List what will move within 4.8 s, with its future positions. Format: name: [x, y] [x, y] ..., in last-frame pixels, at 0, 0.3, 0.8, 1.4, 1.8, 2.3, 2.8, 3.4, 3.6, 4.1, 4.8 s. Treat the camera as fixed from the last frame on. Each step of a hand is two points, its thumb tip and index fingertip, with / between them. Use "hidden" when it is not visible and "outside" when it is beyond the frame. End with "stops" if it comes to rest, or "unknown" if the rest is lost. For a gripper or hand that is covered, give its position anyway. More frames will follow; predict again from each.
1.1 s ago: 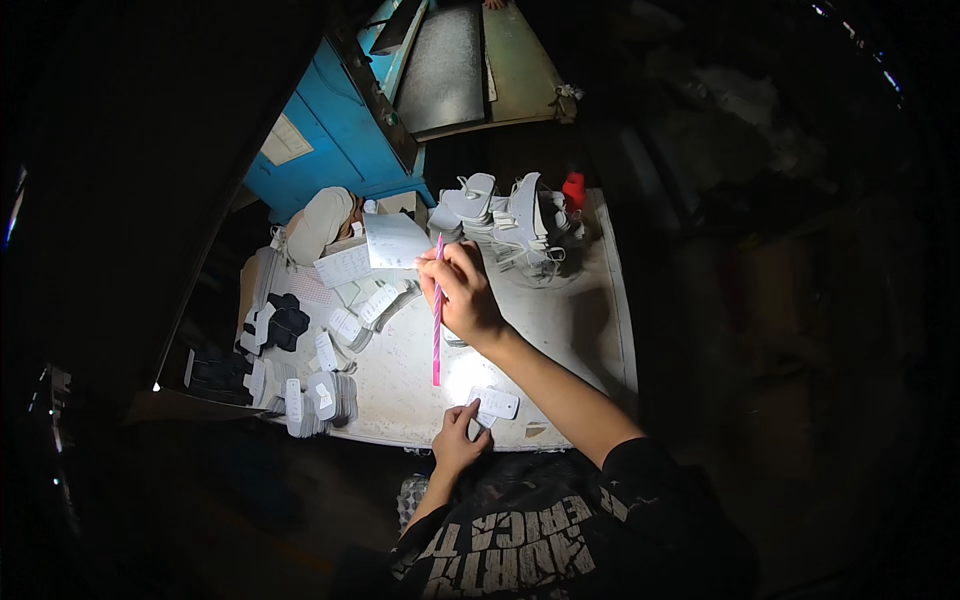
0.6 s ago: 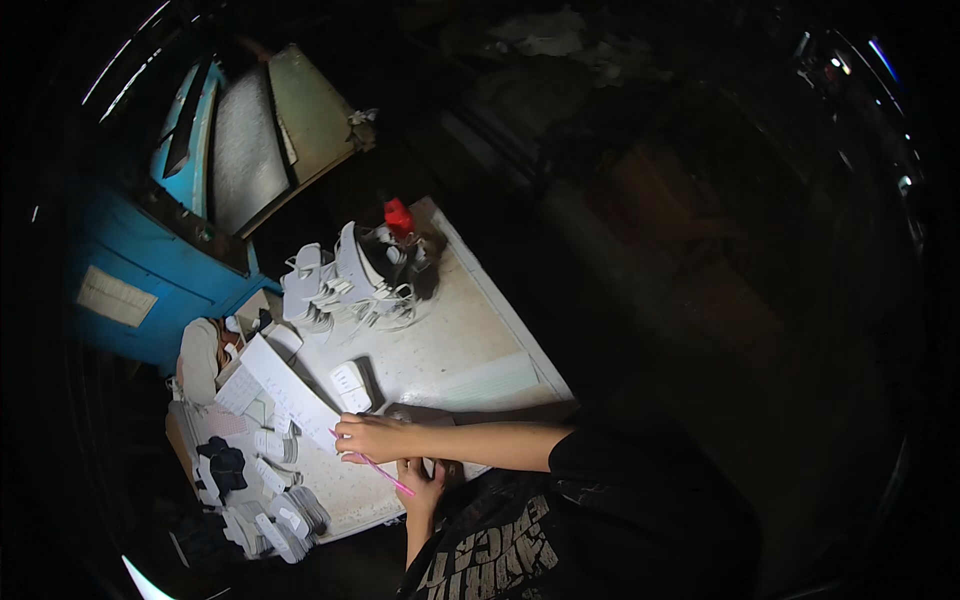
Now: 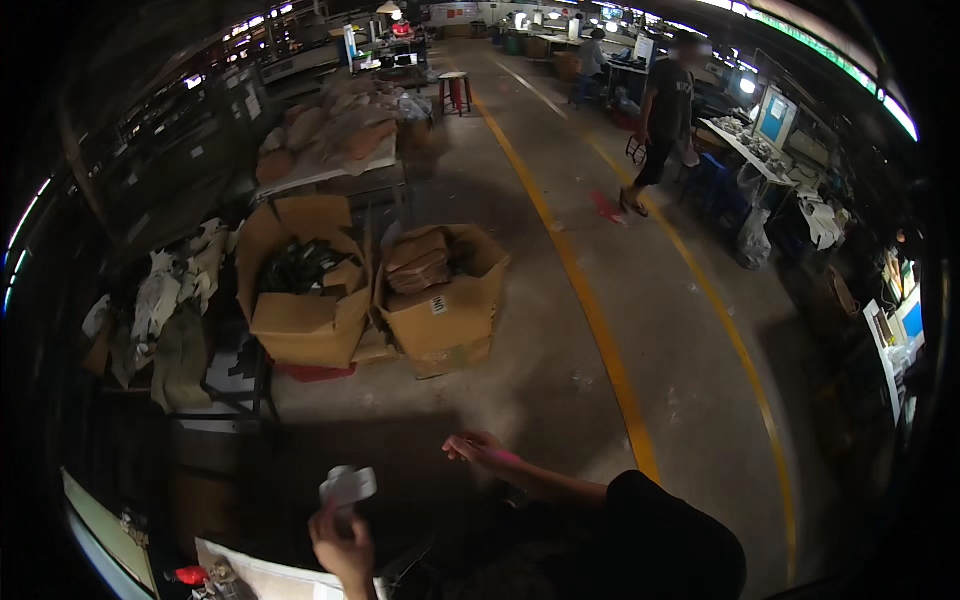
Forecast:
pink pen: [487, 451] [581, 403] [610, 303] [619, 211] [574, 147] [540, 111] [518, 84] [524, 121] [525, 132] [497, 89] [488, 107]
small white note cards: [348, 486] [522, 382] [569, 276] [587, 198] [542, 143] [513, 106] [497, 80] [511, 119] [515, 129] [492, 84] [479, 105]
left hand: [341, 534]/[322, 514] [518, 401]/[506, 380] [561, 287]/[561, 269] [539, 230]/[534, 233] [488, 267]/[489, 274] [464, 169]/[463, 172] [462, 154]/[462, 158] [438, 106]/[438, 109] [441, 90]/[440, 92] [465, 88]/[465, 91] [448, 80]/[450, 81]
right hand: [439, 443]/[437, 450] [538, 391]/[532, 396] [579, 296]/[575, 302] [597, 207]/[597, 213] [553, 148]/[554, 154] [523, 111]/[522, 115] [504, 84]/[504, 87] [514, 123]/[515, 127] [517, 131]/[519, 135] [495, 88]/[497, 90] [480, 107]/[480, 109]

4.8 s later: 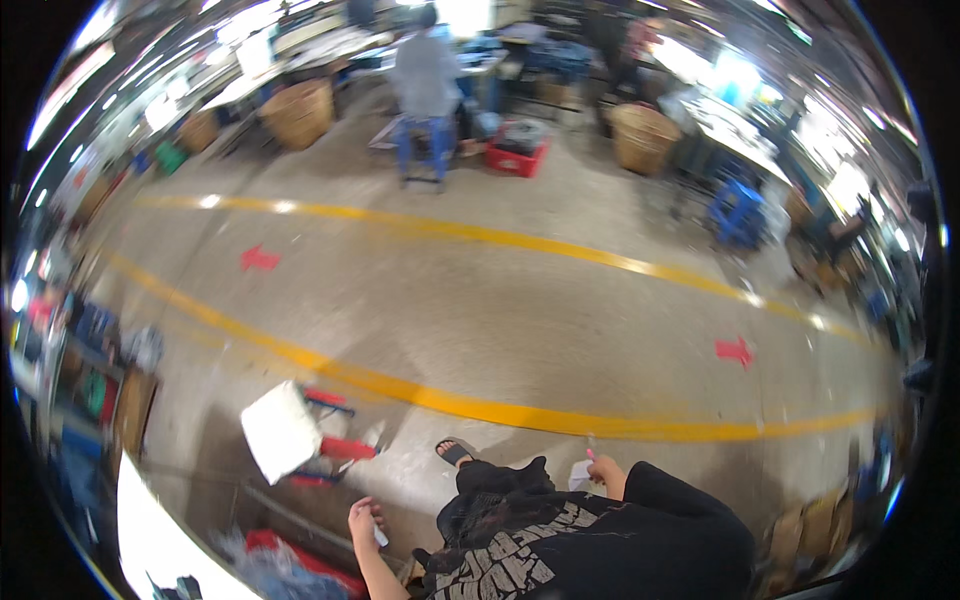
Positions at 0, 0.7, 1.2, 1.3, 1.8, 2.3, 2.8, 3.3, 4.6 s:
pink pen: [591, 451] [271, 513] [204, 530] [184, 520] [167, 523] [168, 533] [166, 541] stops
small white note cards: [581, 474] [296, 564] [262, 584] [256, 588] outside outside outside outside [235, 597]
left hand: [365, 505]/[368, 498] [304, 575]/[307, 570] outside outside outside unknown
right hand: [585, 473]/[587, 474] [292, 544]/[299, 540] [207, 558]/[219, 564] [191, 543]/[198, 551] [175, 523]/[174, 520] [172, 529]/[171, 528] [185, 546]/[187, 544] [174, 546]/[178, 547] [233, 575]/[221, 581]

